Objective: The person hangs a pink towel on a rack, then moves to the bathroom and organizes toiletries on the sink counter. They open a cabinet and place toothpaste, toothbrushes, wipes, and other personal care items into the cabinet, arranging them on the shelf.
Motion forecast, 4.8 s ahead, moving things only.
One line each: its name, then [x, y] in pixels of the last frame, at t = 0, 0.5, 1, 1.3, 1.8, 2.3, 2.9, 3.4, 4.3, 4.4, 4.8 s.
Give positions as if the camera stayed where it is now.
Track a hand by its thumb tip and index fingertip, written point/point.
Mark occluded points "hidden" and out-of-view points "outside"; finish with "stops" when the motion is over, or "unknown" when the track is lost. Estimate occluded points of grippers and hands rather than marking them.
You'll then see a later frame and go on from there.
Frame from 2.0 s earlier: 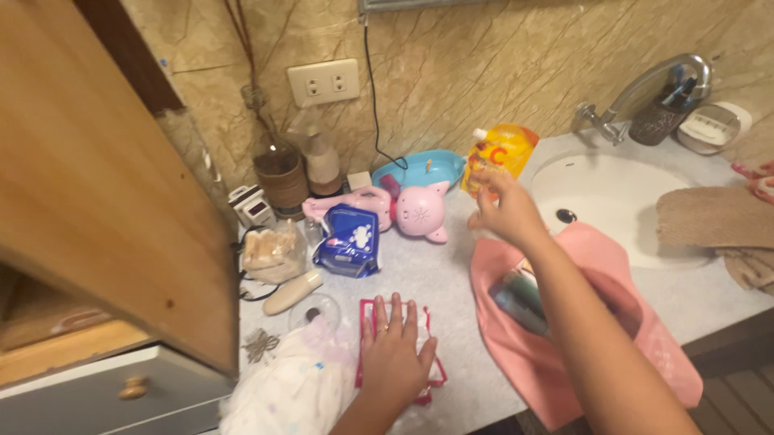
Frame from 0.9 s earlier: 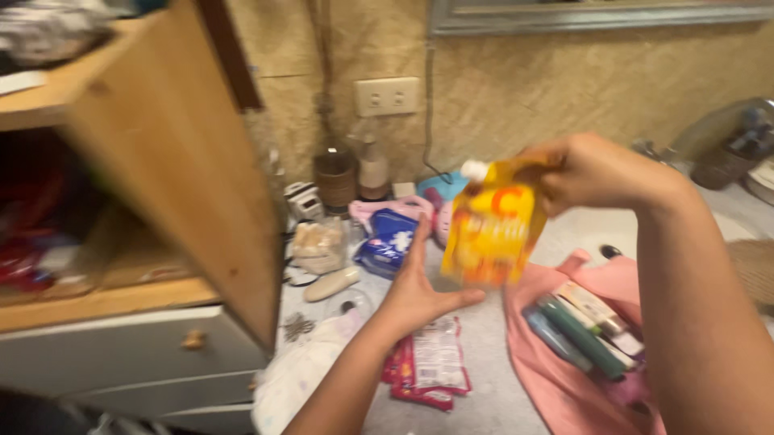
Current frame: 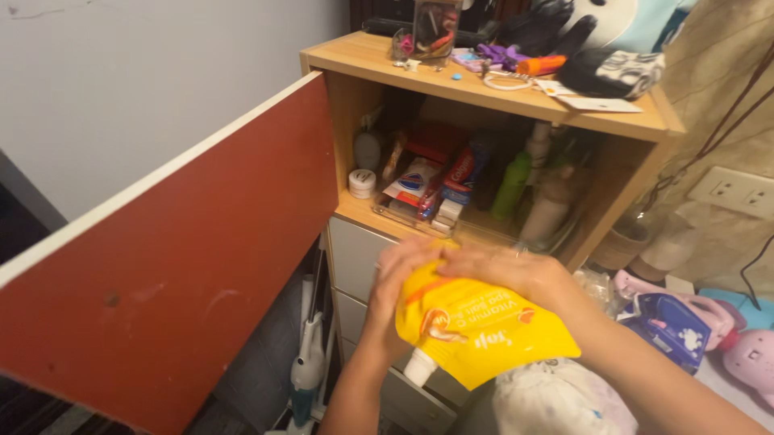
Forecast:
yellow spouted pouch: [478, 320] [422, 176] [422, 103] hidden hidden hidden hidden hidden hidden hidden hidden
left hand: [449, 300]/[436, 250] [411, 162]/[415, 141] [452, 100]/[445, 89] [467, 103]/[462, 93] [466, 109]/[463, 102] [464, 111]/[460, 106] [455, 124]/[451, 121] [419, 192]/[415, 189] [418, 168]/[417, 161] [433, 146]/[436, 125] [443, 136]/[447, 111]
right hand: [481, 309]/[451, 266] [429, 185]/[432, 135] [484, 235]/[476, 209] [525, 293]/[516, 261] [553, 307]/[541, 283] [524, 292]/[516, 266] [457, 109]/[449, 87] [473, 103]/[469, 80] [468, 97]/[464, 70] [471, 103]/[467, 74] [476, 115]/[471, 86]

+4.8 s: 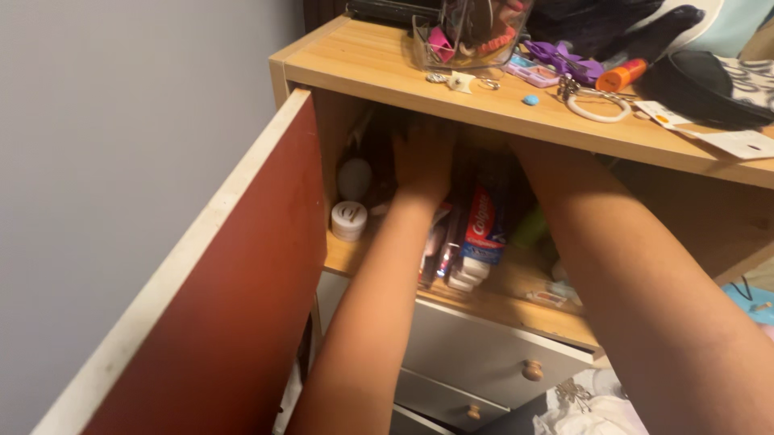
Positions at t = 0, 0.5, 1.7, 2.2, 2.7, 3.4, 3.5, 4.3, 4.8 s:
left hand: [446, 150]/[450, 120] [437, 181]/[436, 138] [410, 134]/[410, 102] [433, 195]/[402, 131] [432, 194]/[401, 145] [388, 155]/[373, 129] [395, 159]/[378, 130] [442, 292]/[368, 228] [441, 280]/[367, 225]
right hand: [494, 127]/[484, 89] [493, 136]/[482, 97] [456, 215]/[429, 160] [451, 194]/[414, 140] [465, 206]/[420, 146] [463, 197]/[421, 163] [467, 200]/[422, 167] [471, 208]/[426, 172] [476, 206]/[430, 167]

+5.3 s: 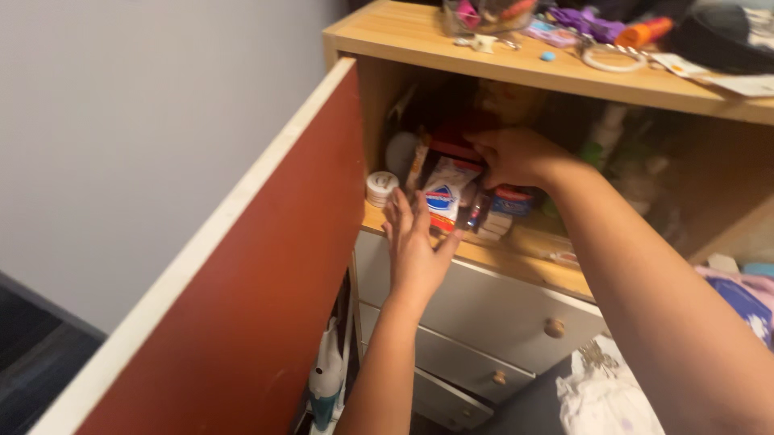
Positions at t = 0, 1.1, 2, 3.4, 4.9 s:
teal deodorant stick: hidden outside outside outside [587, 184]
left hand: [460, 232]/[416, 189] outside/[768, 389] outside/[690, 386] outside [586, 207]/[622, 156]
right hand: [487, 187]/[467, 132] outside outside outside [649, 367]/[624, 341]

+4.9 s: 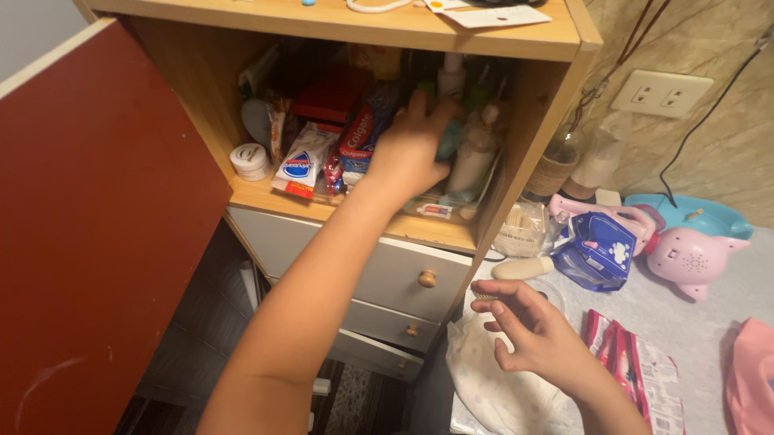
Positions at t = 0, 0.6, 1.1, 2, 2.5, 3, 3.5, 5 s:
teal deodorant stick: [449, 141] [422, 142] hidden hidden hidden hidden hidden [379, 119]
white and purple bottle: hidden hidden outside hidden hidden outside outside [341, 191]
left hand: [441, 166]/[459, 110] [419, 140]/[409, 87] [410, 152]/[423, 85] outside outside outside outside [267, 111]/[256, 86]
right hand: [495, 314]/[479, 291] [498, 292]/[482, 273] [498, 239]/[485, 220] outside outside outside outside [388, 222]/[427, 149]

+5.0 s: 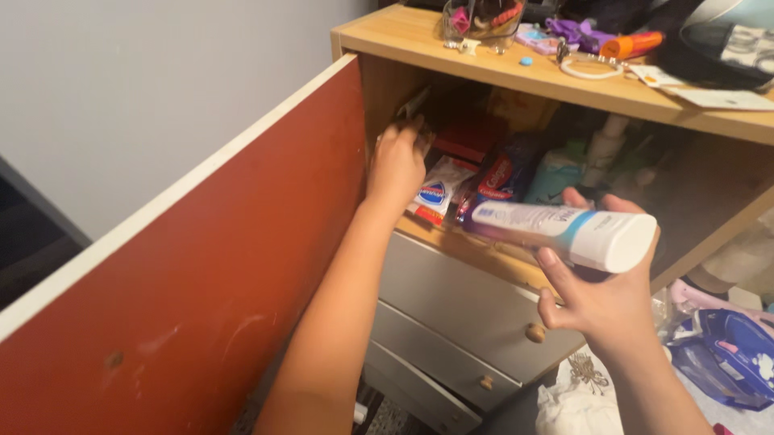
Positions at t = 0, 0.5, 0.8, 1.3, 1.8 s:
white and purple bottle: [556, 230] [531, 180] [544, 176] [487, 136] [407, 106]
pale blue bottle: hidden hidden [422, 109] [410, 224] [435, 240]
left hand: [427, 141]/[422, 118] [421, 121]/[420, 114] [424, 121]/[425, 95] [417, 184]/[401, 163] [453, 195]/[427, 152]
right hand: [542, 266]/[604, 205] [525, 221]/[592, 165] [538, 217]/[604, 163] [501, 160]/[555, 111] [426, 135]/[455, 87]

